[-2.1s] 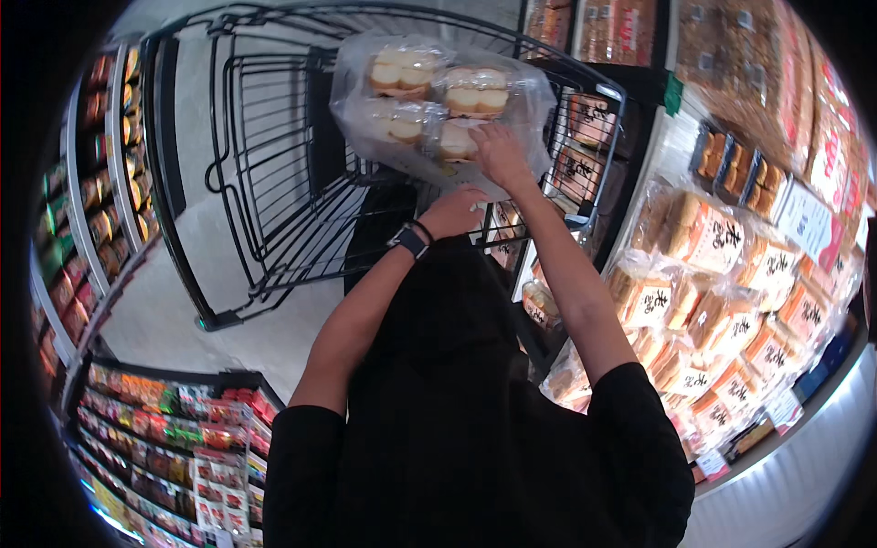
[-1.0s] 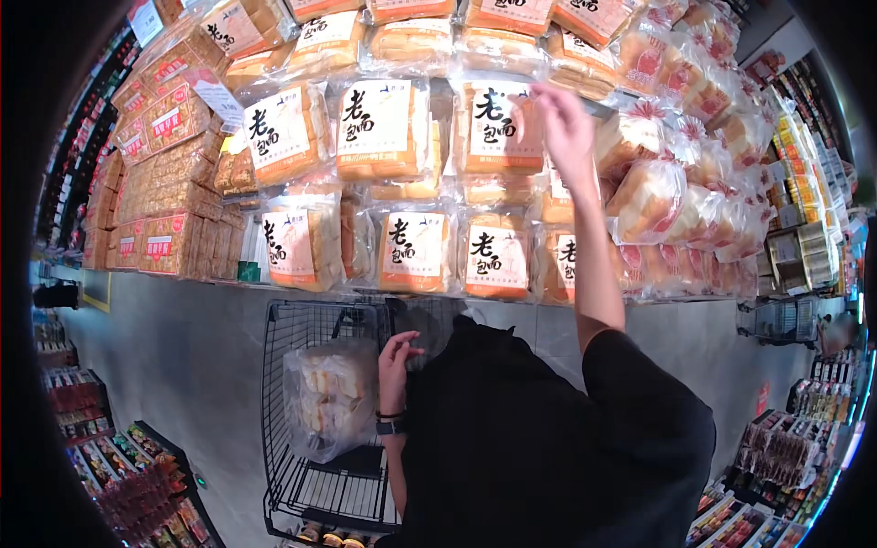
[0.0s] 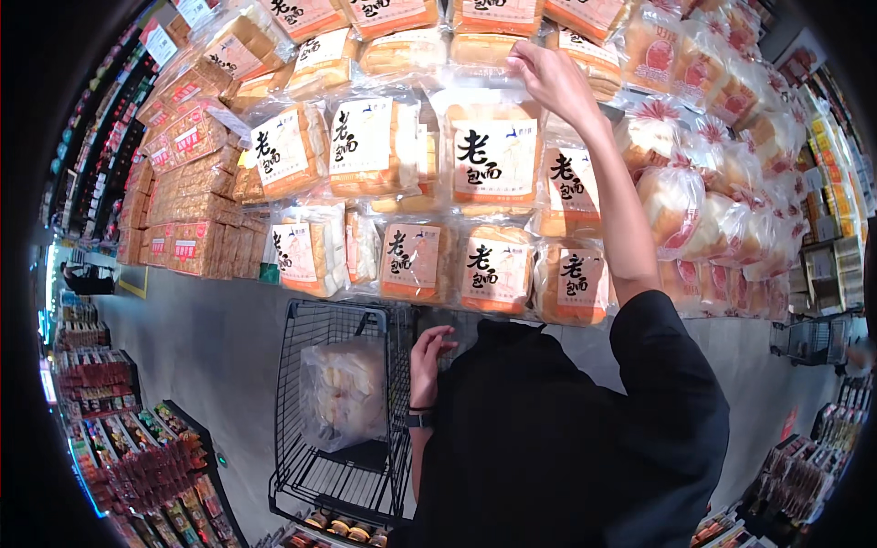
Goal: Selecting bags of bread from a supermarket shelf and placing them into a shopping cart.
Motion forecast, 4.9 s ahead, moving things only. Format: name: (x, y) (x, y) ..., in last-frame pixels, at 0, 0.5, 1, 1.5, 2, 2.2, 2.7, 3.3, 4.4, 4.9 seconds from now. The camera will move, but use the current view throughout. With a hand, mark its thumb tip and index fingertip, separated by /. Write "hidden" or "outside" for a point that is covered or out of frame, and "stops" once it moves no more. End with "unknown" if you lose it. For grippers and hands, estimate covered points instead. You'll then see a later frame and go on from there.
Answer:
bread bag with orange and white label: (492, 156) (478, 185) (459, 247) (475, 273) (422, 319) (384, 340) (324, 389) (315, 364) (302, 406) (304, 417)
left hand: (439, 335)/(448, 328) (436, 293)/(463, 282) (379, 315)/(410, 274) (383, 319)/(401, 284) unknown
right hand: (512, 61)/(518, 60) (534, 108)/(549, 107) (514, 133)/(511, 135) (549, 189)/(543, 188) (425, 252)/(413, 254) (354, 290)/(351, 286) (310, 369)/(303, 353) (224, 374)/(189, 369) (272, 428)/(251, 413) (281, 405)/(278, 393)

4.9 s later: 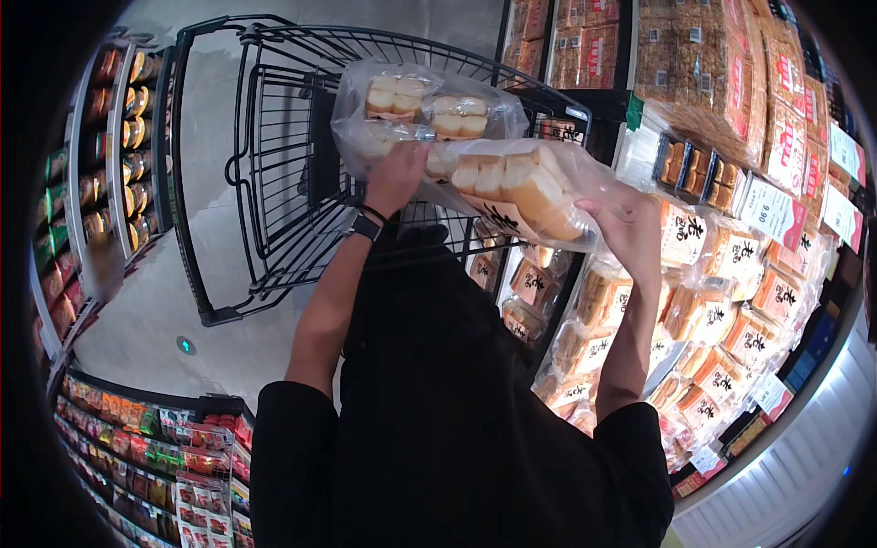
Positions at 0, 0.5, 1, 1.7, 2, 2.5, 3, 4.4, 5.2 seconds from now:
bread bag with orange and white label: (518, 189) (453, 131) (484, 115) (397, 123) (375, 122) (367, 114) (370, 124) stops
left hand: (422, 150)/(424, 147) (361, 196)/(362, 179) (402, 150)/(400, 121) (375, 176)/(380, 169) (378, 180)/(383, 169) (377, 162)/(383, 145) (466, 181)/(472, 175) (546, 280)/(548, 274) (537, 299)/(539, 295)
right hand: (582, 201)/(587, 185) (492, 128)/(508, 111) (511, 118)/(527, 102) (384, 118)/(394, 100) (357, 121)/(369, 102) (400, 118)/(399, 78) (537, 263)/(547, 249) (704, 329)/(701, 330) (707, 322)/(701, 321)

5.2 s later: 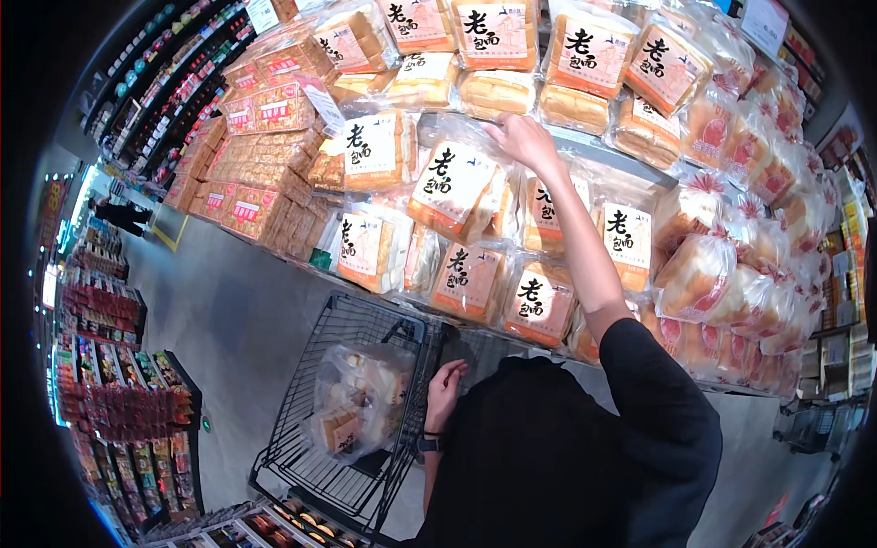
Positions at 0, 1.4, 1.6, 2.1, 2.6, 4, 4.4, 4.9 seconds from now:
bread bag with orange and white label: (454, 188) (446, 326) (445, 329) (393, 376) (355, 346) (363, 374) (348, 393) (358, 395)
left hand: (456, 369)/(462, 361) (423, 351)/(443, 328) (418, 358)/(435, 333) (379, 409)/(387, 383) (364, 398)/(371, 379) (376, 397)/(379, 392) (363, 425)/(366, 417) (355, 456)/(355, 447)
right hand: (489, 129)/(502, 129) (471, 246)/(457, 241) (446, 259)/(436, 258) (351, 322)/(352, 320) (322, 330)/(325, 324) (338, 367)/(326, 367) (337, 398)/(318, 400) (328, 428)/(311, 425)

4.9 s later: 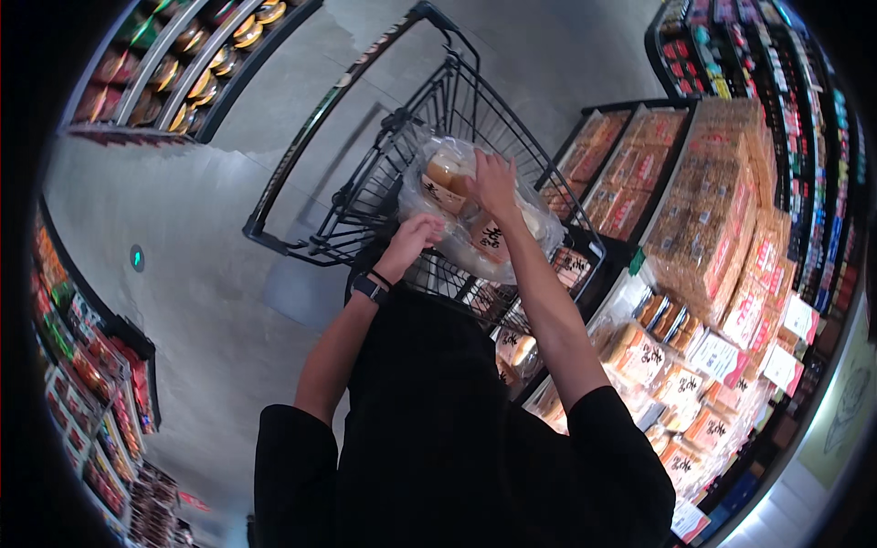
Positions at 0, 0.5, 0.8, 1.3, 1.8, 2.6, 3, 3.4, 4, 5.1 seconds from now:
bread bag with orange and white label: (449, 178) (446, 184) (447, 185) (462, 198) (517, 233) (554, 406) (557, 448) (561, 455) (617, 443) (633, 434)
left hand: (430, 224)/(442, 224) (414, 221)/(427, 221) (414, 225)/(427, 225) (418, 222)/(431, 225) (415, 199)/(427, 197) (540, 354)/(536, 363) (550, 405)/(542, 406) (550, 417)/(542, 412) (604, 425)/(594, 422) (615, 410)/(613, 418)
right hand: (467, 178)/(478, 151) (455, 196)/(471, 173) (456, 197)/(465, 185) (483, 199)/(488, 198) (573, 267)/(576, 272) (581, 459)/(576, 458) (570, 491)/(575, 483) (565, 492)/(571, 483) (625, 474)/(628, 466) (589, 448)/(595, 450)

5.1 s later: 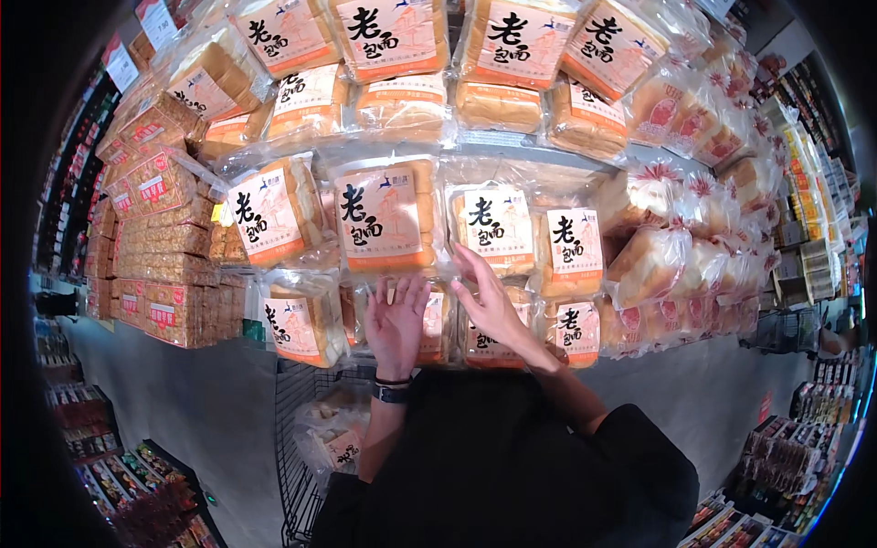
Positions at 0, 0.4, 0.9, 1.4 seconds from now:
left hand: (372, 295)/(386, 276) (378, 297)/(390, 274) (367, 286)/(384, 270) (411, 337)/(418, 309)
right hand: (455, 281)/(460, 244) (476, 296)/(470, 270) (503, 297)/(494, 287) (513, 313)/(501, 311)

